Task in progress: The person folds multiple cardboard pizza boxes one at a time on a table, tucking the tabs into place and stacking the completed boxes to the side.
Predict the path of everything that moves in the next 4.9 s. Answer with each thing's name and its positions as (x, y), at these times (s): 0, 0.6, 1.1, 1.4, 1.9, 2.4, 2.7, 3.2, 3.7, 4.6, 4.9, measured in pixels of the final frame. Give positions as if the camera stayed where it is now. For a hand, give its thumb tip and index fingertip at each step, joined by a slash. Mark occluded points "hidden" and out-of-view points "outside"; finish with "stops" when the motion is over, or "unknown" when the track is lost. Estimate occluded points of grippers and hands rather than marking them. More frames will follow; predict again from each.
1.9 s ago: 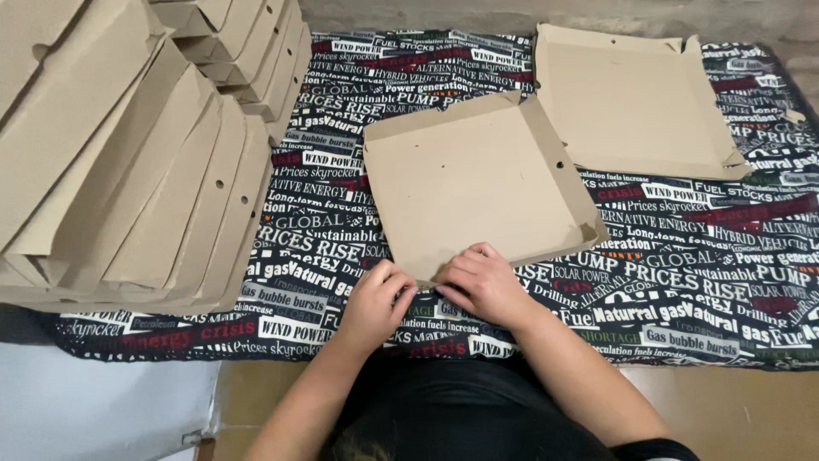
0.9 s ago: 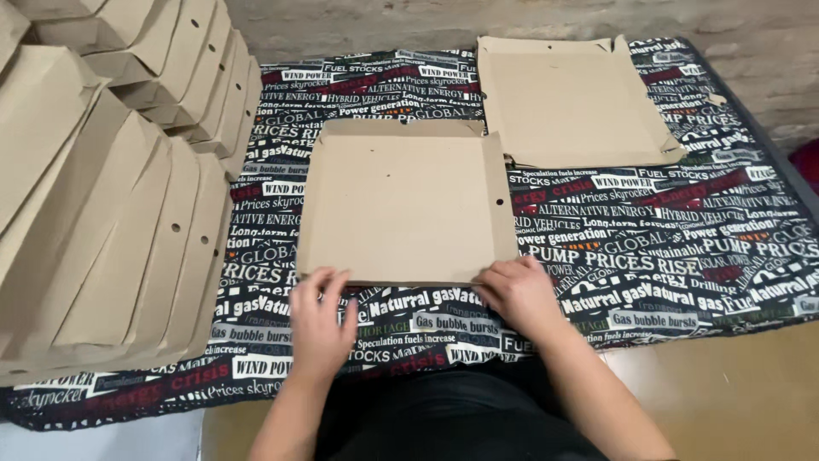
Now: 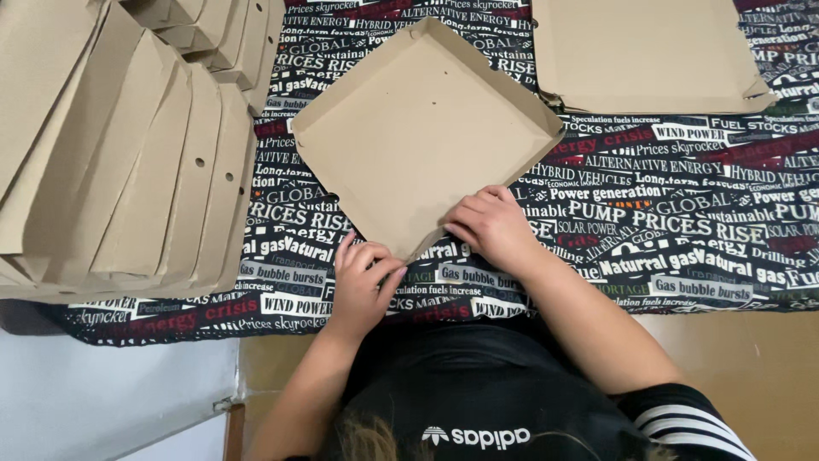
cardboard pizza box lid: (425, 138) (431, 141) (443, 144) (449, 141) (427, 173) (427, 167) (430, 163) (426, 163) (368, 100) (361, 103) (363, 105)
cardboard pizza box base: (646, 46) (646, 46) (646, 46) (646, 46) (646, 46) (646, 46) (646, 46) (646, 46) (646, 46) (666, 24) (675, 30)
left hand: (405, 267)/(402, 269) (399, 259)/(395, 262) (417, 257)/(410, 247) (386, 252)/(382, 243) (349, 254)/(355, 248) (415, 269)/(416, 266) (438, 279)/(426, 269) (443, 276)/(428, 268) (429, 179)/(429, 173) (418, 189)/(424, 174) (417, 178)/(424, 174)
right hand: (443, 225)/(448, 224) (434, 236)/(441, 233) (432, 246)/(440, 243) (466, 234)/(468, 231) (501, 251)/(494, 243) (491, 253)/(486, 249) (479, 251)/(478, 239) (491, 229)/(511, 180) (542, 126)/(551, 109) (543, 80)/(548, 86) (583, 72)/(586, 78)

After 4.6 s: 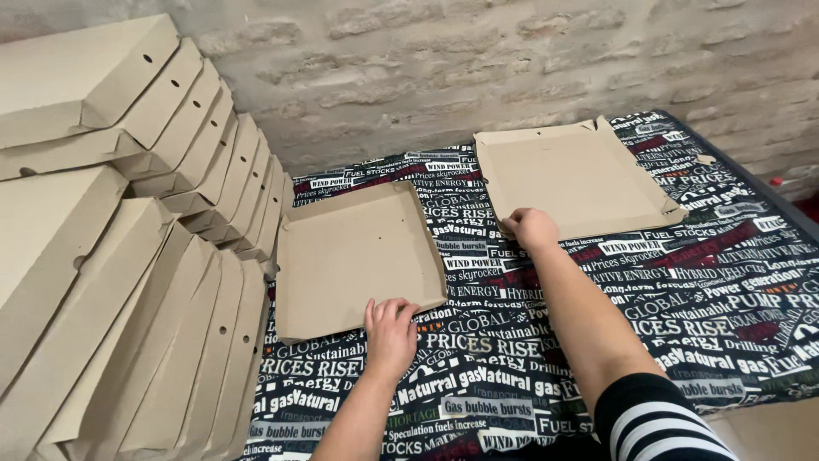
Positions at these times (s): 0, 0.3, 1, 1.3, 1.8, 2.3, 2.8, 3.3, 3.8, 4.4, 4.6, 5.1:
cardboard pizza box base: (573, 182) (583, 183) (554, 240) (533, 305) (524, 296) (516, 294) (523, 294) (528, 291) (532, 291) (540, 330) (537, 321) (544, 310)
left hand: (415, 325)/(419, 311) (413, 315)/(419, 310) (428, 318)/(429, 296) (484, 380)/(483, 368) (459, 365)/(462, 363) (458, 356)/(455, 356) (469, 354)/(468, 353) (477, 353)/(477, 354) (456, 348)/(460, 342) (451, 347)/(455, 354) (451, 348)/(458, 348) (474, 392)/(477, 370)
right hand: (503, 221)/(509, 224) (534, 211)/(538, 214) (516, 285)/(520, 285) (484, 388)/(486, 373) (489, 348)/(496, 348) (484, 354)/(491, 347) (481, 353)/(488, 353) (497, 355)/(503, 354) (564, 366)/(563, 352) (532, 435)/(520, 393) (523, 397)/(521, 384) (504, 366)/(509, 366)

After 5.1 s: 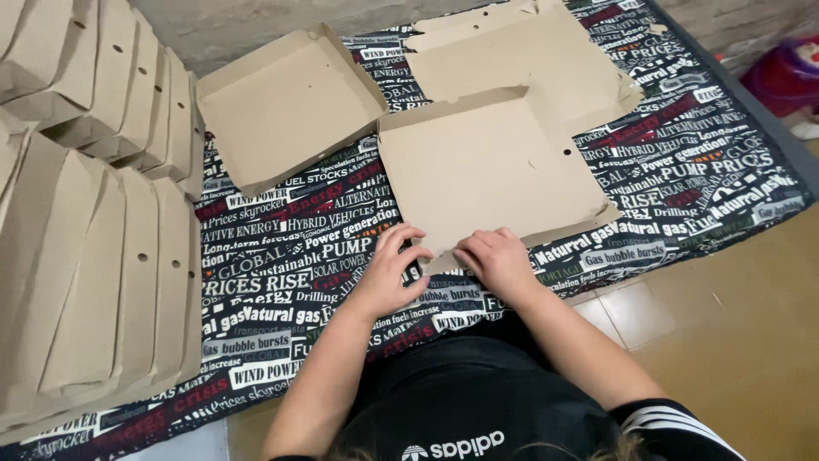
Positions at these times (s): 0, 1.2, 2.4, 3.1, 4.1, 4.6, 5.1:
cardboard pizza box base: (486, 174) (481, 191) (488, 167) (501, 177) (456, 173) stops
left hand: (427, 279)/(428, 258) (418, 255)/(427, 240) (441, 263)/(436, 264) (427, 270)/(431, 259) (448, 295)/(445, 281) (439, 273)/(427, 277) (452, 290)/(436, 282)
right hand: (454, 252)/(459, 251) (503, 301)/(500, 278) (486, 251)/(490, 247) (469, 267)/(472, 261) (485, 274)/(484, 263) (474, 258)/(476, 255) (471, 259)/(474, 254)

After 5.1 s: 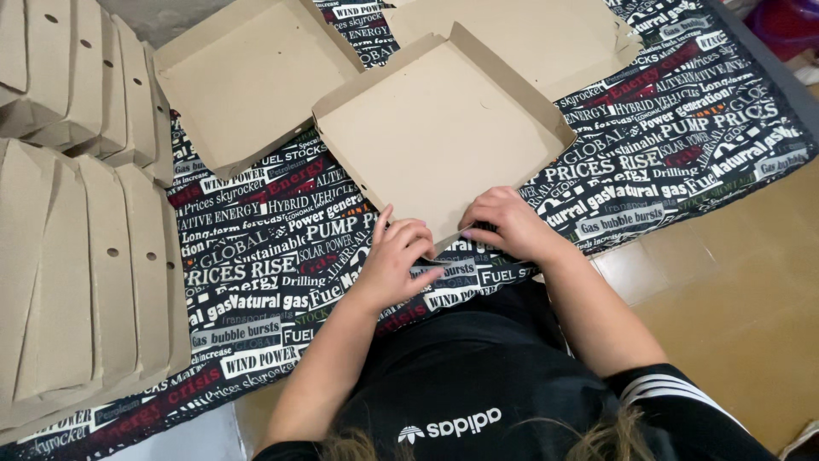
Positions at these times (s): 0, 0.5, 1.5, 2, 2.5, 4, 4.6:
cardboard pizza box lid: (253, 79) (253, 79) (253, 79) (266, 76) outside (444, 182) (426, 178)
cardboard pizza box base: (442, 138) (441, 136) (467, 164) (452, 205) (442, 200) (447, 199) (433, 194)
left hand: (444, 267)/(428, 259) (429, 250)/(416, 255) (391, 235)/(377, 222) (275, 157)/(285, 145) (165, 102)/(141, 93) (401, 317)/(347, 227) (387, 301)/(376, 276)
right hand: (463, 234)/(466, 229) (459, 234)/(460, 230) (494, 249)/(493, 246) (480, 288)/(485, 282) (481, 271)/(480, 238) (554, 241)/(562, 174) (550, 216)/(556, 178)

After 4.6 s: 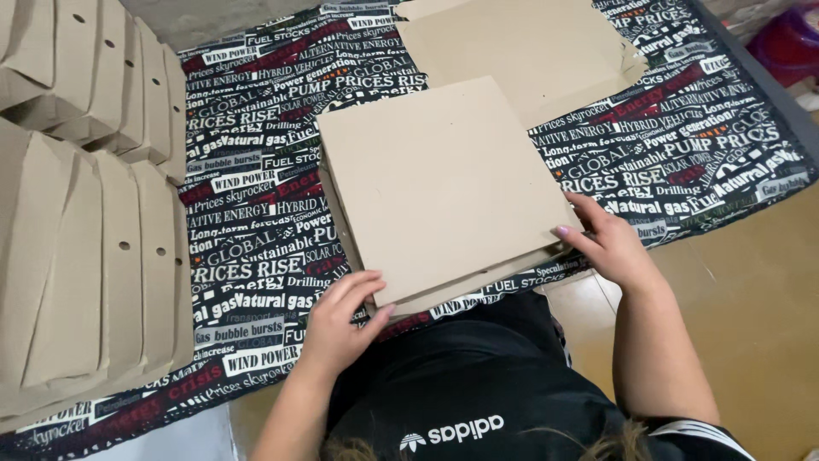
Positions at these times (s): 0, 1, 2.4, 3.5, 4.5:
cardboard pizza box lid: (442, 190) (450, 205) (439, 192) (434, 184) (417, 191)
cardboard pizza box base: (444, 205) (454, 212) (438, 202) (438, 192) (418, 200)
left hand: (395, 308)/(385, 283) (389, 275)/(350, 233) (394, 298)/(375, 259) (386, 299)/(381, 276) (376, 293)/(356, 264)
right hand: (559, 232)/(564, 194) (570, 211)/(572, 183) (556, 240)/(551, 204) (547, 243)/(549, 196) (526, 262)/(525, 233)

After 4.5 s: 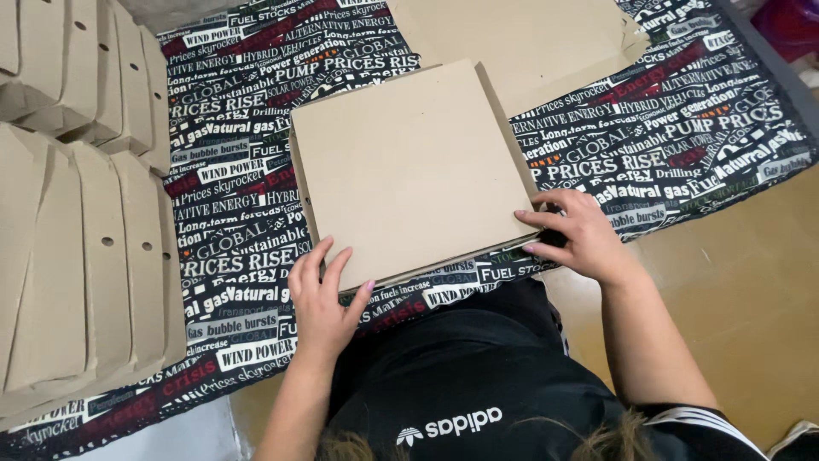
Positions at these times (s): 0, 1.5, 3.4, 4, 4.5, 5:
cardboard pizza box lid: (409, 174) hidden hidden hidden outside hidden
flat cardboard box blank: (518, 36) (518, 36) (518, 36) (518, 36) (533, 18) (375, 149)
right hand: (523, 245)/(522, 216) (499, 223)/(491, 185) (490, 233)/(481, 205) (484, 229)/(477, 202) (463, 118)/(464, 107) (412, 245)/(407, 241)

